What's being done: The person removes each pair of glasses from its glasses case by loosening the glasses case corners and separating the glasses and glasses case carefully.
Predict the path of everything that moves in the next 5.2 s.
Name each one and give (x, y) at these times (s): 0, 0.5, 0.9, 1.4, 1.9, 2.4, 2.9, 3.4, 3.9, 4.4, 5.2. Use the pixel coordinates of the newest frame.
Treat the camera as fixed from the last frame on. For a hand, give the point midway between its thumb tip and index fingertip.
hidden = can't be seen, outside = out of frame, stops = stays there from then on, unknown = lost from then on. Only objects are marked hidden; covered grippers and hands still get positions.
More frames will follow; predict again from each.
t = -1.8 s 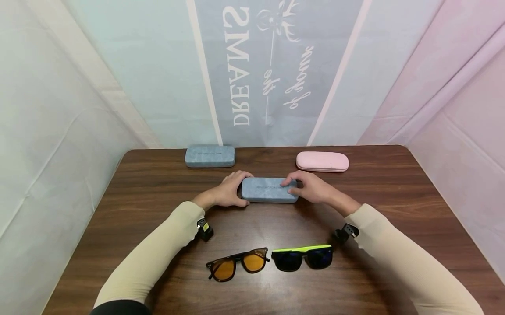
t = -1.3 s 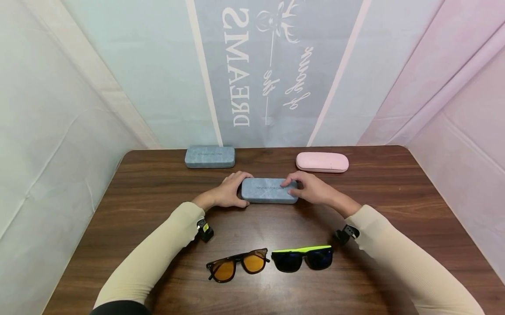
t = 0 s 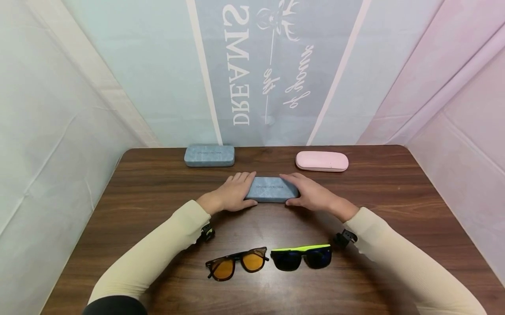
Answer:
blue-grey glasses case: (270, 189) (270, 189) (270, 189) (270, 189) (274, 188) (284, 185) (296, 184) (307, 182) (318, 182) (325, 181) (328, 180)
left hand: (261, 188) (261, 190) (260, 191) (259, 191) (263, 192) (272, 188) (283, 186) (295, 185) (306, 185) (312, 184) (316, 183)

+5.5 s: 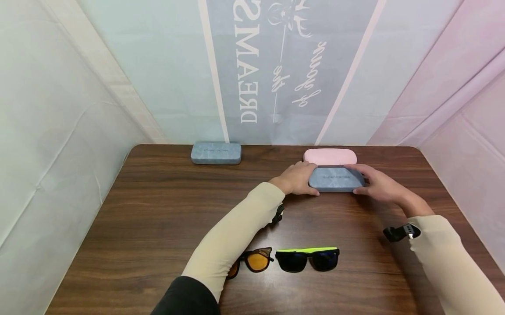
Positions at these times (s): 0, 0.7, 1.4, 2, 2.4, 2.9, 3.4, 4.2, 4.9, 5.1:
left hand: (324, 180) (326, 180) (326, 180) (326, 180) (323, 178) (317, 175) (318, 169) (306, 167) (289, 162) unknown
right hand: (354, 178) (356, 178) (356, 178) (357, 178) (353, 176) (351, 170) (343, 169) unknown

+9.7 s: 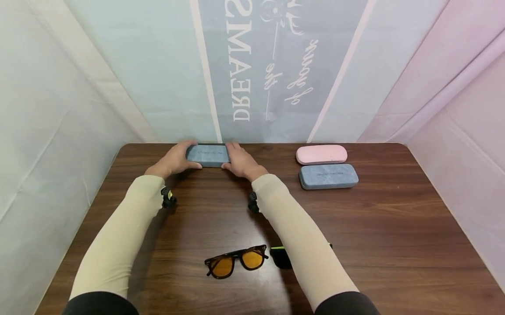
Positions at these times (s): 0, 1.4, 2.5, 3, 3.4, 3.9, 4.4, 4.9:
blue-grey glasses case: (208, 156) (219, 165) (259, 182) (267, 189) stops
left hand: (201, 154) (210, 164) (248, 184) (257, 189) stops
right hand: (226, 153) (239, 165) (278, 183) (286, 190) stops

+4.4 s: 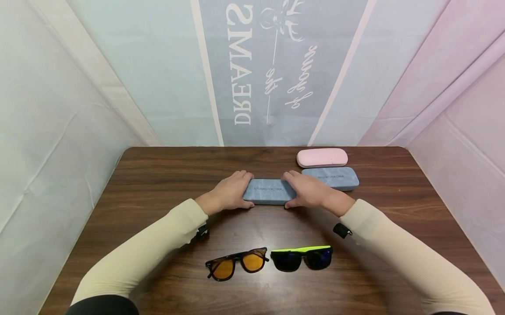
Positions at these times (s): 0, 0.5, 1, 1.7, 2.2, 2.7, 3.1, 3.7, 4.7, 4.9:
right hand: (287, 195) (287, 195) (287, 194) (286, 194) (288, 192) (289, 191) (289, 189) (288, 184) (289, 176) (288, 176)

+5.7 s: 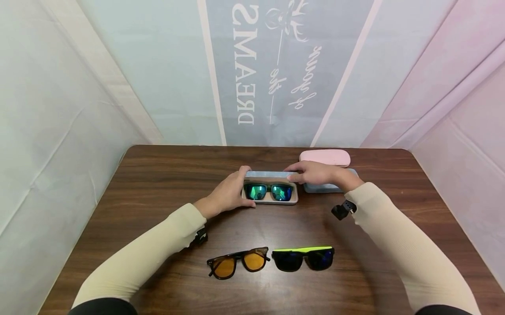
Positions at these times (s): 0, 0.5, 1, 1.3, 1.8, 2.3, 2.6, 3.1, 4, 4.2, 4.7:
right hand: (290, 175) (290, 175) (289, 176) (288, 176) (286, 176) (285, 177) (283, 180) (278, 187) (272, 196) stops

